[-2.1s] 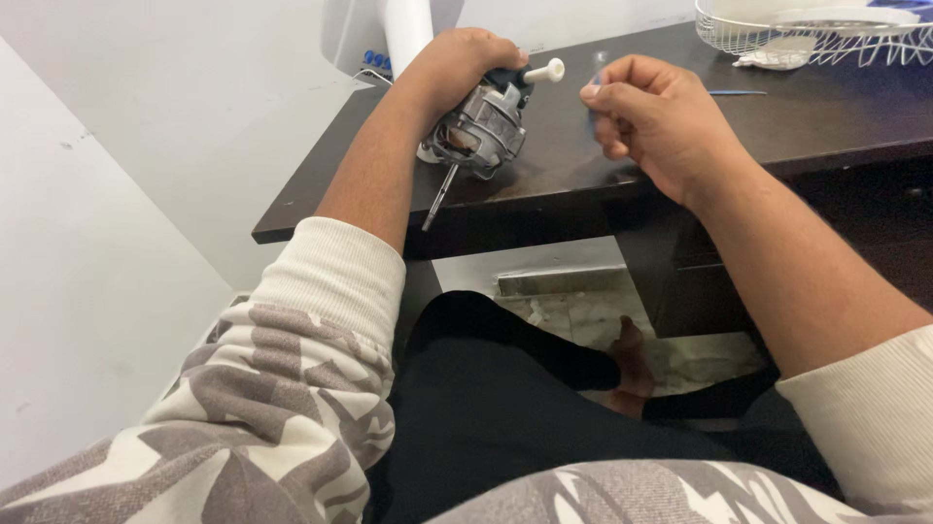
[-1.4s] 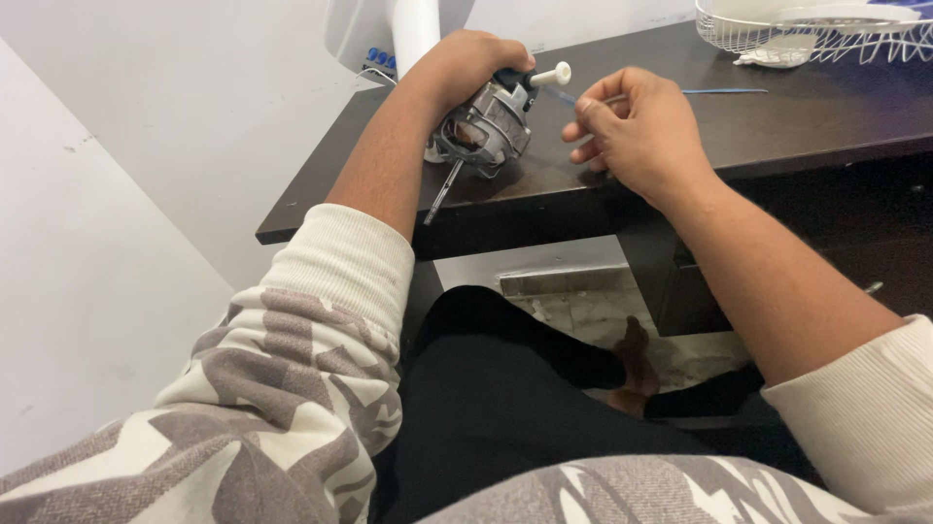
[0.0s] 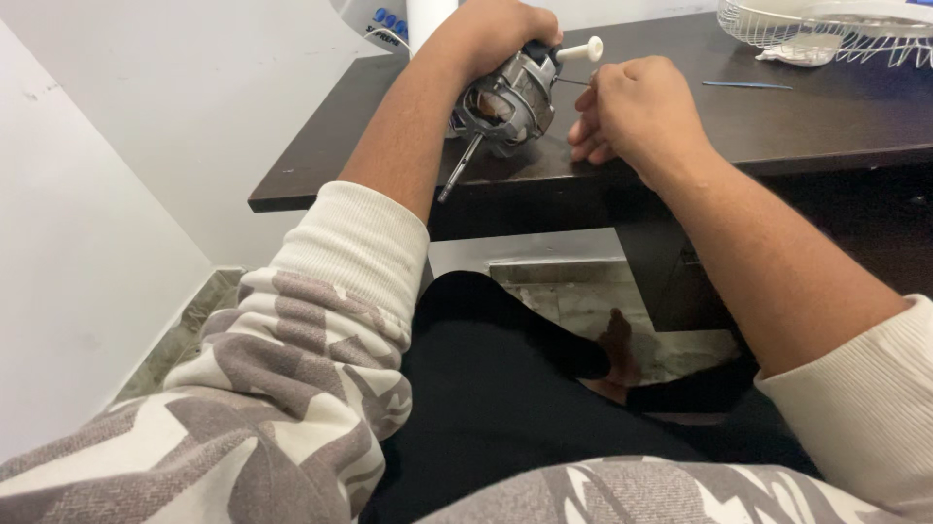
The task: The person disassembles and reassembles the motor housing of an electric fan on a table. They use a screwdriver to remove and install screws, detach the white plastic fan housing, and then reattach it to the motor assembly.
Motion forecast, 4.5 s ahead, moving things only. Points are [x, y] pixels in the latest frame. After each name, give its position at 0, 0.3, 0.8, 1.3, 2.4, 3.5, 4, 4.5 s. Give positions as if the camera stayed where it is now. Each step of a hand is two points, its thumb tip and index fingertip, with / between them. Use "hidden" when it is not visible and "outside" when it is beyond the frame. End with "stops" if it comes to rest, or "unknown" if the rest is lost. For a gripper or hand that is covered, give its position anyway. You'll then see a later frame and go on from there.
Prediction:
left hand: [554, 35]/[541, 42] [551, 36]/[538, 47] [549, 32]/[533, 46] [546, 27]/[530, 44] [538, 34]/[519, 53] [540, 39]/[535, 40] [544, 34]/[529, 51] [540, 37]/[522, 57]
right hand: [601, 74]/[580, 108] [586, 74]/[571, 112] [590, 62]/[588, 102] [583, 67]/[578, 103] [581, 72]/[582, 81] [592, 71]/[579, 75] [590, 79]/[574, 68] [587, 74]/[585, 77]

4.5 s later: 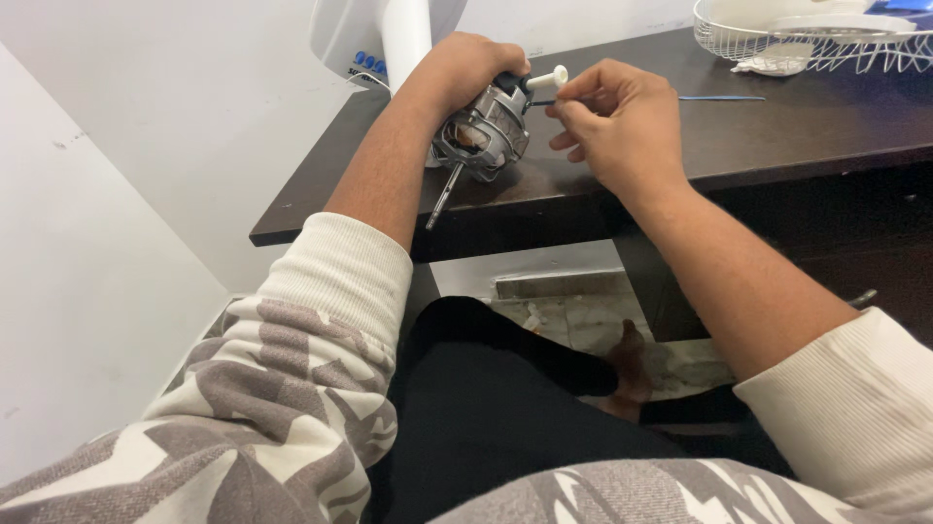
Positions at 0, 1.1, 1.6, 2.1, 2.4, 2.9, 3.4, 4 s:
left hand: [519, 66]/[504, 84] [522, 65]/[512, 75] [517, 61]/[507, 79] [518, 61]/[507, 77] [512, 64]/[516, 64] [519, 59]/[518, 63] [510, 64]/[510, 70] [503, 64]/[515, 58]
right hand: [563, 99]/[562, 101] [569, 101]/[579, 91] [568, 106]/[558, 102] [571, 90]/[569, 124] [564, 90]/[558, 119] [562, 95]/[565, 103] [566, 111]/[563, 108] [565, 92]/[561, 118]

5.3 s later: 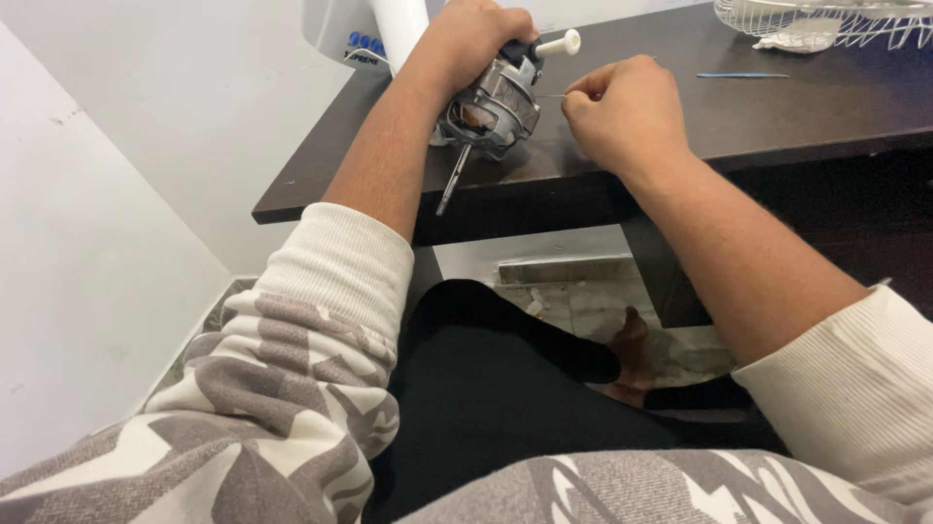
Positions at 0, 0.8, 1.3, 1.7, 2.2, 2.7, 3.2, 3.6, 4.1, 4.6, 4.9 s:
thin blue screwdriver: [569, 96] [537, 142] stops
left hand: [521, 34]/[533, 27] [531, 32]/[520, 47] [530, 36]/[515, 51] [534, 38]/[514, 54] [535, 38]/[518, 57] [537, 35]/[520, 56] [522, 28]/[517, 30] [531, 30]/[521, 38] [525, 27]/[510, 40] [520, 29]/[506, 44] [517, 40]/[523, 33]
right hand: [575, 99]/[574, 100] [554, 78]/[565, 80] [538, 80]/[548, 86] [542, 88]/[549, 83] [552, 74]/[559, 76] [585, 60]/[574, 57] [798, 37]/[814, 27] [799, 88]/[822, 79] [883, 80]/[894, 51] [847, 80]/[864, 73] [869, 87]/[865, 83]

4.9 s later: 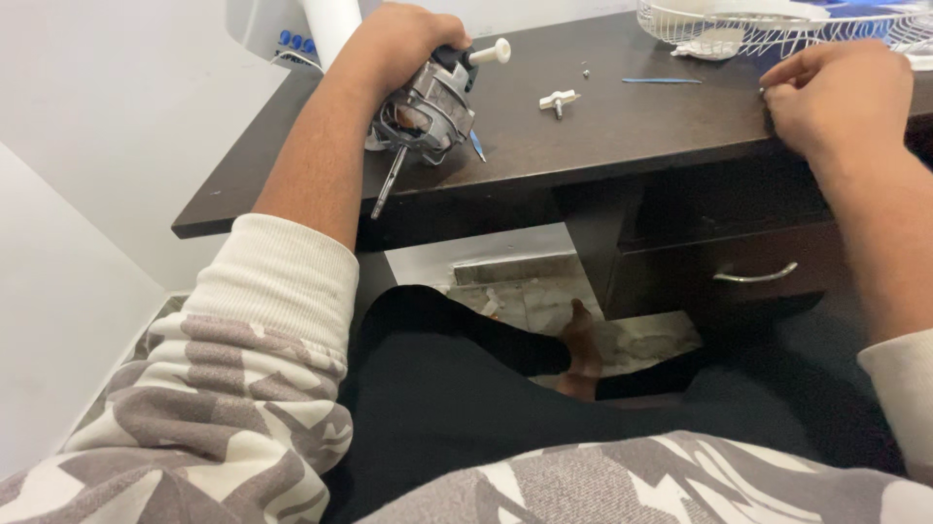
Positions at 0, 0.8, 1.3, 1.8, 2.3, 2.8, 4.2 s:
left hand: [460, 47]/[465, 40] [447, 47]/[460, 41] [448, 43]/[463, 39] [460, 55]/[467, 47] [462, 38]/[452, 55] [463, 42]/[447, 59] [450, 45]/[464, 38]
right hand: [780, 89]/[777, 85] [782, 95]/[783, 93] [792, 100]/[795, 96] [731, 80]/[741, 72] [737, 56]/[732, 48] [589, 75]/[586, 69] [726, 138]/[720, 116]

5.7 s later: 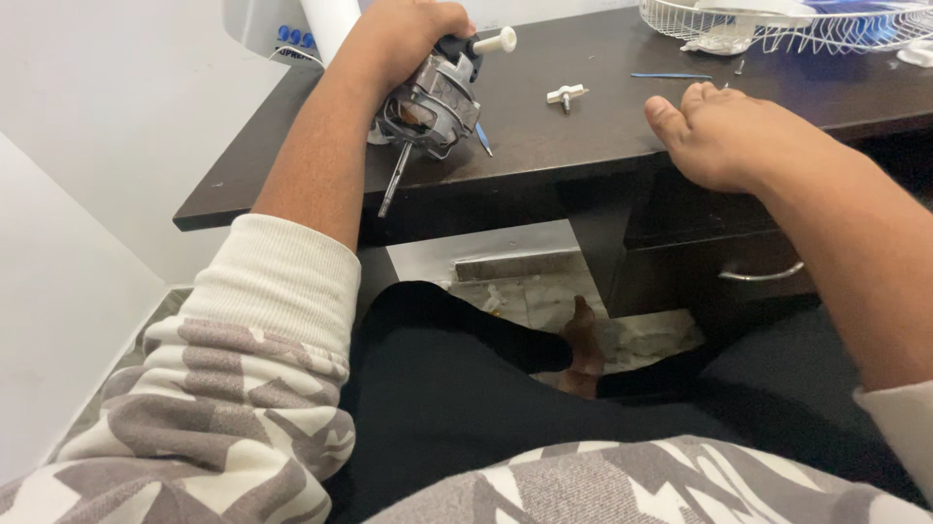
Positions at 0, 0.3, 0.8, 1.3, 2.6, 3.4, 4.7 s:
left hand: [454, 34]/[450, 45] [459, 40]/[473, 33] [454, 38]/[468, 33] [463, 42]/[469, 38] outside/[451, 49] [439, 35]/[454, 29] [453, 13]/[447, 49]
right hand: [656, 106]/[693, 88] [664, 105]/[710, 90] [677, 94]/[726, 80] [657, 115]/[700, 119] [463, 50]/[483, 41] [491, 40]/[498, 31] [489, 55]/[508, 35]

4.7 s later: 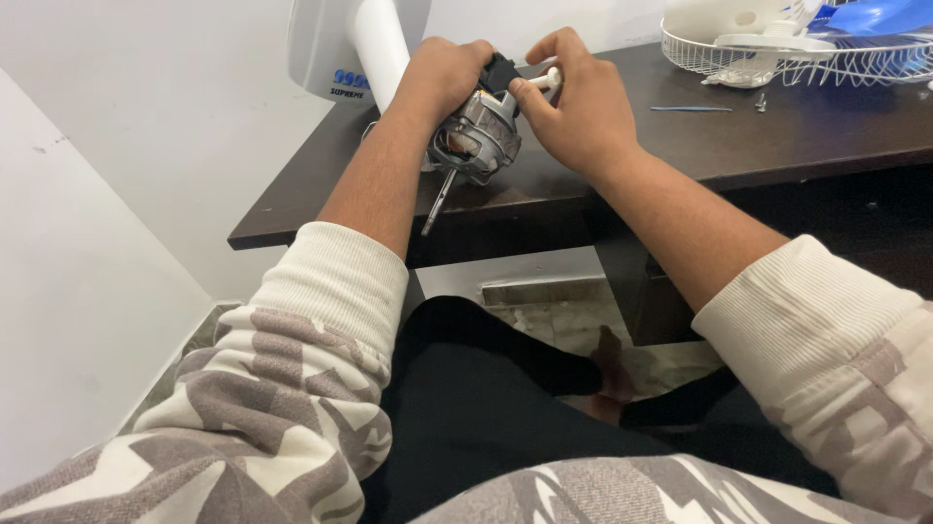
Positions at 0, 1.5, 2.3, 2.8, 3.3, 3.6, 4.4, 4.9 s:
left hand: [486, 46]/[479, 78] [477, 51]/[469, 74] [485, 45]/[477, 77] [487, 48]/[467, 73] [487, 51]/[478, 83] [490, 32]/[464, 68] [498, 18]/[469, 69] [478, 21]/[469, 75]
right hand: [520, 84]/[538, 66] [558, 52]/[561, 66] [542, 71]/[545, 74] [535, 56]/[553, 105] [533, 71]/[551, 95] [542, 51]/[554, 103] [546, 64]/[551, 76] [545, 77]/[548, 84]

